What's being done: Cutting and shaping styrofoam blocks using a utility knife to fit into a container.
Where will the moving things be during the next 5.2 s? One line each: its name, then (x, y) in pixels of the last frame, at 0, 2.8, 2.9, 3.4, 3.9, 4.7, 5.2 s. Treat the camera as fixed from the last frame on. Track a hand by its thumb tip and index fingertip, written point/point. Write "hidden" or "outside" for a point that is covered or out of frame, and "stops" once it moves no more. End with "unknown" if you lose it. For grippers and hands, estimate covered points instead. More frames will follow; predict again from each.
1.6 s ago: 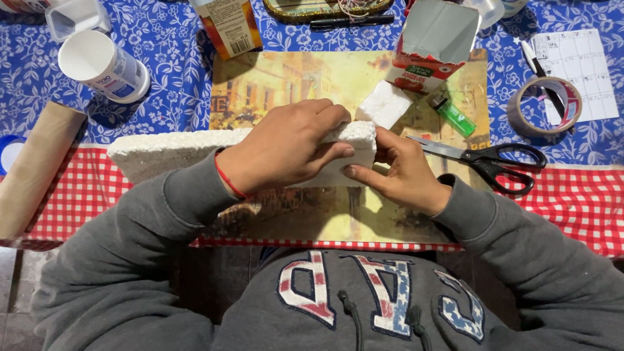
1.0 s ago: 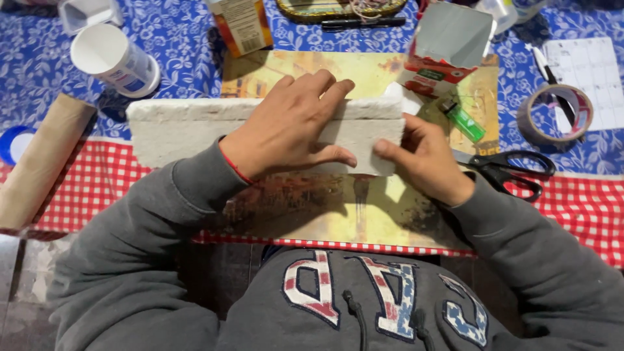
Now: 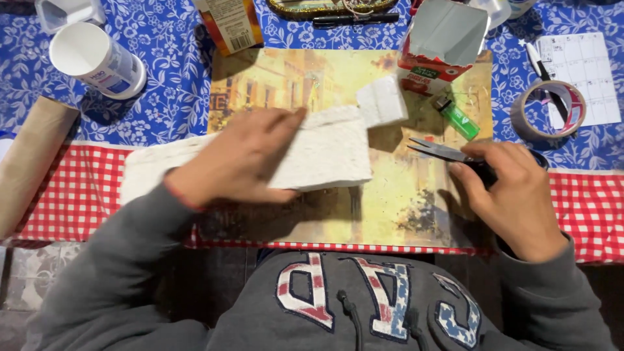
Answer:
long white styrofoam slab: (246, 164) (266, 171) stops
red utility knife: hidden hidden outside (400, 167) (420, 158) (404, 160) (406, 159)
black-handled scissors: (473, 161) (499, 144) stops
left hand: (291, 192)/(294, 103) (336, 196)/(334, 126) (336, 194)/(332, 126) (368, 203)/(362, 165) (354, 183)/(347, 139) (358, 178)/(352, 124) (358, 176)/(353, 123)

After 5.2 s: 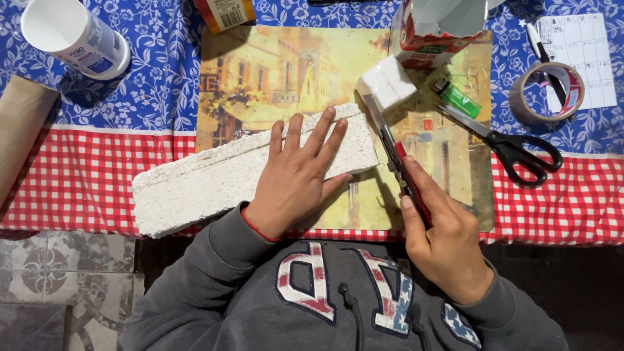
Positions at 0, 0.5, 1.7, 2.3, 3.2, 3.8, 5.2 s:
smooth white styrofoam cube: (386, 85) (386, 85) (386, 85) (386, 85) (378, 82) (351, 126) (359, 122)
red utility knife: (400, 161) (401, 159) (362, 165) (359, 162) (363, 65) (353, 95) (407, 90)
left hand: (347, 176)/(342, 118) (348, 176)/(340, 119) (338, 172)/(314, 103) stops
right hand: (405, 198)/(409, 158) (408, 198)/(415, 158) (378, 217)/(371, 166) (374, 218)/(367, 162) (374, 101)/(404, 89) (345, 141)/(389, 130) (393, 122)/(409, 129)

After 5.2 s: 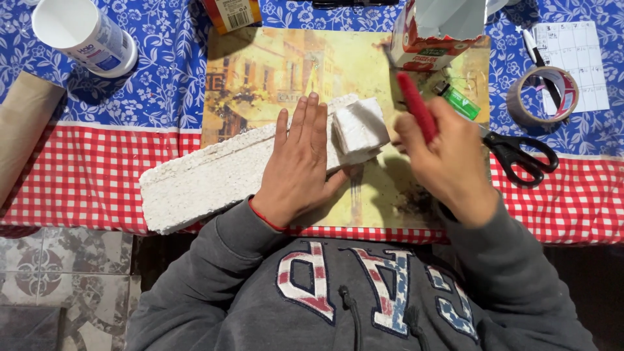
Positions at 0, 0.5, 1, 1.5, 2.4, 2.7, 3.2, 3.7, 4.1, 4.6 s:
red utility knife: (409, 93) (429, 122) (373, 185) (363, 169) (353, 158) (352, 156) (355, 159) (353, 158) (355, 163) (360, 170)
right hand: (396, 124)/(411, 131) (406, 159)/(419, 162) (392, 231)/(392, 181) (381, 220)/(376, 166) (371, 212)/(364, 155) (373, 210)/(363, 152) (375, 210)/(364, 153) (373, 210)/(363, 153) (377, 216)/(364, 156) (383, 226)/(371, 164)

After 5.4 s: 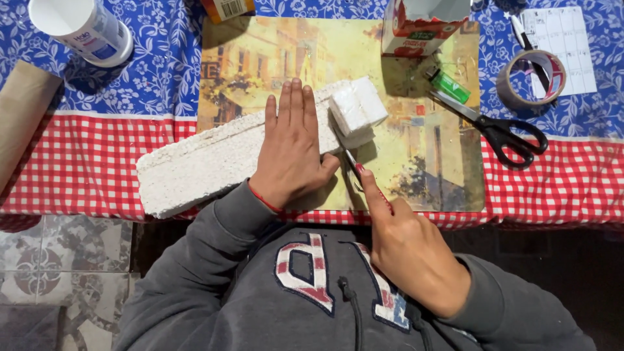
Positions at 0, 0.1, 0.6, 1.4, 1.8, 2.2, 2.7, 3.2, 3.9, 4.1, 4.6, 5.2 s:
smooth white styrofoam cube: (358, 106) (358, 106) (358, 106) (358, 106) (358, 106) (358, 106) (358, 106) (358, 106) (358, 106) (358, 106) (374, 93) (399, 77)
red utility knife: (358, 171) (361, 177) (359, 185) (348, 151) (344, 144) (337, 132) (341, 140) (355, 155) (370, 180) (382, 195) (366, 133) (345, 140)
right hand: (380, 229)/(367, 168) (381, 230)/(368, 170) (385, 238)/(373, 185) (372, 205)/(365, 148) (369, 199)/(363, 142) (367, 187)/(357, 134) (371, 191)/(356, 136) (376, 207)/(363, 149) (390, 235)/(375, 176) (404, 248)/(391, 186) (383, 193)/(377, 137) (372, 196)/(363, 139)

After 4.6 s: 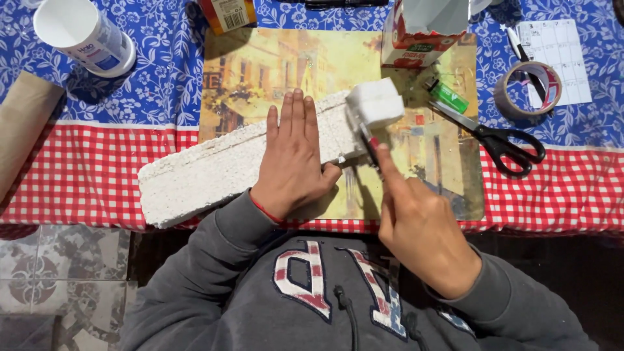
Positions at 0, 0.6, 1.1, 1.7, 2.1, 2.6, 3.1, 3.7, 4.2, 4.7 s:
long white styrofoam slab: (255, 159) (254, 157) (255, 156) (255, 157) (253, 161) (252, 150) (252, 150) (188, 150) (162, 121) (162, 121)
smooth white styrofoam cube: (375, 103) (399, 87) stops
red utility knife: (371, 146) (351, 153) (345, 142) (348, 158) (429, 166) (466, 164) (466, 164) (466, 164) (466, 164) (420, 146)
small rough styrofoam block: hidden hidden hidden hidden hidden hidden hidden (384, 144) (360, 152) (333, 141)
left hand: (333, 165)/(302, 97) (334, 165)/(303, 96) (335, 164)/(304, 96) (334, 164)/(303, 97) (330, 168)/(307, 97) (322, 195)/(325, 100) (320, 198)/(333, 105) (283, 141)/(288, 91) (361, 205)/(341, 120) (335, 170)/(327, 116)
right hand: (385, 202)/(379, 147) (375, 205)/(365, 148) (370, 190)/(359, 137) (382, 210)/(363, 150) (440, 201)/(437, 162) (384, 172)/(393, 130) (372, 153)/(361, 135) (398, 145)/(377, 133) (369, 165)/(358, 141) (422, 178)/(439, 144)

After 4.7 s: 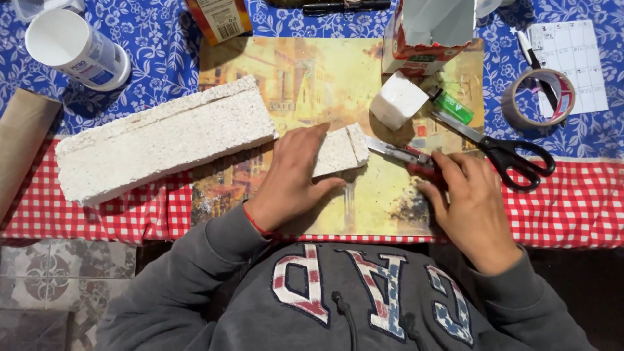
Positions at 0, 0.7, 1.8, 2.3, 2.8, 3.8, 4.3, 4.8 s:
red utility knife: (417, 161) (371, 171) (363, 174) (367, 185) (372, 193) (412, 162) stops
small rough styrofoam block: (333, 152) (333, 154) (334, 150) (332, 149) (333, 149) (340, 176) (319, 170) (317, 152)
thin styrofoam strip: hidden hidden hidden hidden hidden (377, 166) (377, 126) (330, 104)
left hand: (337, 181)/(328, 128) (339, 173)/(329, 129) (341, 172)/(328, 128) (337, 167)/(326, 124) (336, 169)/(326, 126) (339, 206)/(341, 150) (321, 200)/(315, 126) (327, 178)/(325, 150)
right hand: (424, 188)/(441, 154) (389, 216)/(392, 172) (380, 230)/(376, 176) (381, 230)/(376, 181) (388, 236)/(381, 187) (380, 171)/(368, 156) (369, 146)/(378, 108) (336, 182)/(324, 137)

